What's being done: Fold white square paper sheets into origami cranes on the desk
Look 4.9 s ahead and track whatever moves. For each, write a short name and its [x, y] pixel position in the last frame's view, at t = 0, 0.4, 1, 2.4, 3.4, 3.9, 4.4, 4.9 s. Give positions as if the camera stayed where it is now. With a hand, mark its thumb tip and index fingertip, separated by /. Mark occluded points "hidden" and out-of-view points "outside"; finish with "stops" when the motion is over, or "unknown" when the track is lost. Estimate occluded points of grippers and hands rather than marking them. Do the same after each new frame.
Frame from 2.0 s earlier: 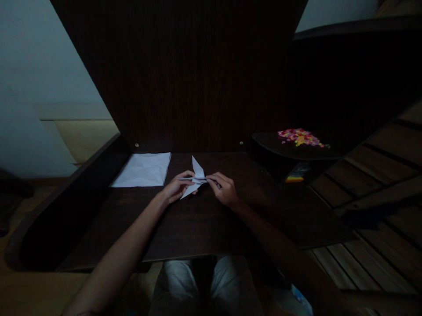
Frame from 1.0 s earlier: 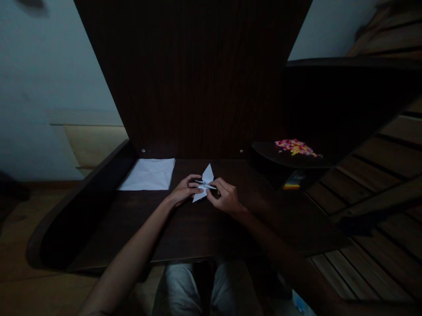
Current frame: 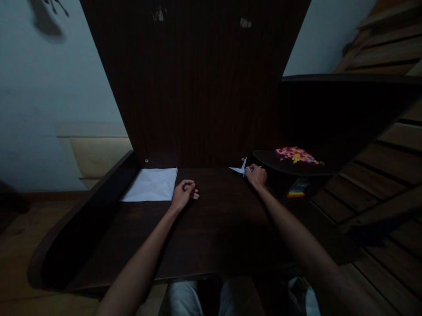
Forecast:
white square paper sheet: [152, 184] [152, 184] [152, 184] [152, 184] [151, 184] [153, 182] [191, 177] [215, 192]
left hand: [196, 184]/[193, 183] [196, 184]/[192, 183] [191, 184]/[190, 182] [176, 187]/[171, 183] [172, 185]/[168, 189] [172, 185]/[168, 187] [202, 193]/[201, 183] [210, 198]/[210, 192]
right hand: [247, 170]/[248, 170] [246, 167]/[248, 167] [251, 162]/[253, 165] [246, 172]/[249, 168] [222, 191]/[220, 191] [223, 193]/[220, 193] [223, 183]/[220, 185] [229, 180]/[224, 180]

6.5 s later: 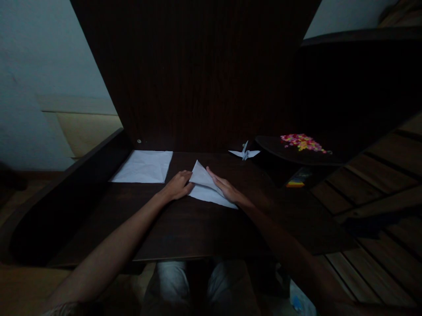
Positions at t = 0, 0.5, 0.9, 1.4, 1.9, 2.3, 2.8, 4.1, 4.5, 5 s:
left hand: [194, 183]/[197, 182] [192, 176]/[192, 173] [194, 185]/[194, 165] [194, 184]/[192, 159] [187, 182]/[199, 177] [196, 190]/[203, 181] [199, 188]/[203, 180] [200, 180]/[196, 170] [199, 181]/[202, 171] [195, 178]/[202, 175]
right hand: [214, 178]/[206, 168] [202, 197]/[199, 179] [201, 196]/[206, 170] [202, 193]/[214, 166] [215, 185]/[215, 161] [208, 189]/[203, 176] [209, 190]/[205, 177] [211, 182]/[209, 174] [211, 182]/[210, 178] [220, 177]/[212, 177]

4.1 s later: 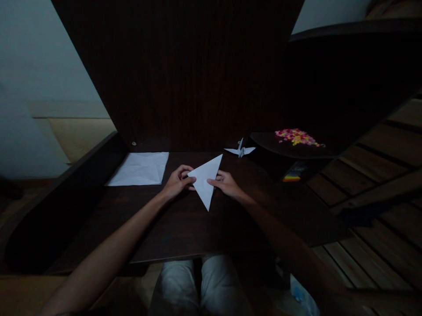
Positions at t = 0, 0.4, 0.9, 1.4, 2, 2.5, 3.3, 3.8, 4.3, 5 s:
white square paper sheet: [206, 180] [206, 181] [209, 184] [204, 174] [206, 176] [214, 184] [204, 180] [204, 176] [207, 176] [201, 182]
left hand: [197, 179]/[192, 170] [196, 181]/[199, 171] [192, 178]/[198, 175] [196, 175]/[194, 166] [193, 173]/[196, 172] [200, 181]/[202, 182] [199, 182]/[200, 178] [197, 181]/[196, 171] [197, 178]/[196, 171] [195, 175]/[195, 167]
right hand: [207, 181]/[206, 174] [208, 181]/[206, 177] [216, 176]/[209, 176] [207, 181]/[206, 171] [209, 177]/[208, 181] [212, 173]/[214, 179] [205, 188]/[205, 187] [207, 184]/[206, 171] [215, 169]/[205, 171] [209, 179]/[210, 182]

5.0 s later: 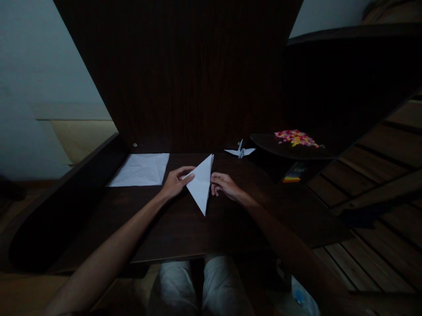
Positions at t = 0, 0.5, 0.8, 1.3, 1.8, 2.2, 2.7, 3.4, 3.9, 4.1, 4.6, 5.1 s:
left hand: [195, 176]/[195, 168] [195, 181]/[194, 179] [190, 184]/[192, 188] [196, 209]/[200, 189] [197, 190]/[198, 188] [180, 171]/[177, 176] [197, 190]/[197, 182] [195, 189]/[199, 184] [196, 190]/[198, 181] [194, 190]/[197, 186] [194, 187]/[196, 183] [202, 196]/[205, 188]
right hand: [209, 180]/[210, 182] [214, 174]/[215, 177] [222, 169]/[223, 172] [215, 180]/[217, 175] [217, 183]/[215, 180] [218, 180]/[219, 170] [219, 179]/[218, 173] [218, 179]/[217, 172] [213, 177]/[213, 184] [215, 175]/[206, 189] [206, 198]/[199, 184] [206, 192]/[204, 171]

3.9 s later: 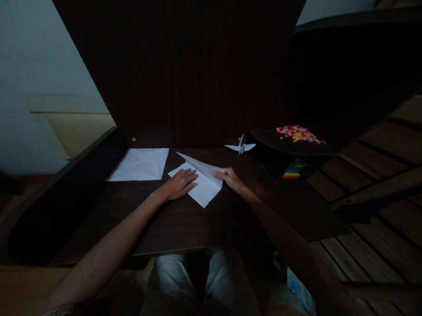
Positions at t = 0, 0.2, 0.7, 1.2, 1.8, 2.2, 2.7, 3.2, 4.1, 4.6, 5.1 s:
left hand: [196, 185]/[198, 176] [194, 185]/[197, 181] [193, 182]/[196, 178] [202, 191]/[205, 183] [196, 182]/[196, 180] [188, 172]/[187, 159] [194, 173]/[170, 144] [193, 177]/[190, 167] [193, 180]/[195, 174] [198, 178]/[198, 180] [188, 175]/[185, 166]
right hand: [213, 172]/[213, 179] [216, 170]/[206, 184] [206, 193]/[199, 179] [206, 187]/[204, 167] [212, 183]/[203, 170] [209, 183]/[206, 170] [208, 183]/[207, 168] [207, 183]/[206, 172] [207, 182]/[213, 171] unknown

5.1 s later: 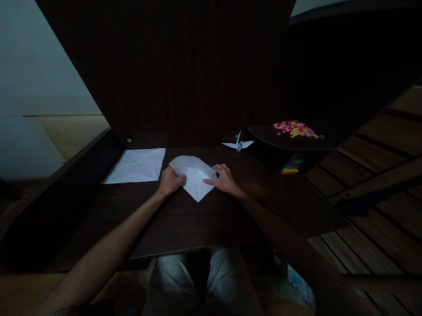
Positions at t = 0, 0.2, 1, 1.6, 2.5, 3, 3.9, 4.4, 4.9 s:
white square paper sheet: [195, 176] [195, 176] [199, 176] [202, 179] [202, 179] [199, 181] [200, 184] [199, 184] [198, 181]
left hand: [185, 174]/[182, 166] [186, 177]/[186, 169] [186, 174]/[185, 174] [190, 186]/[199, 176] [193, 185]/[200, 183] [190, 180]/[191, 164] [198, 194]/[197, 170] [196, 179]/[193, 161] [192, 178]/[193, 166]
right hand: [204, 181]/[208, 175] [204, 181]/[208, 177] [208, 177]/[212, 171] [206, 180]/[211, 171] [203, 179]/[208, 173] [203, 183]/[205, 173] [204, 185]/[199, 169] [205, 180]/[201, 167] [206, 177]/[203, 167]

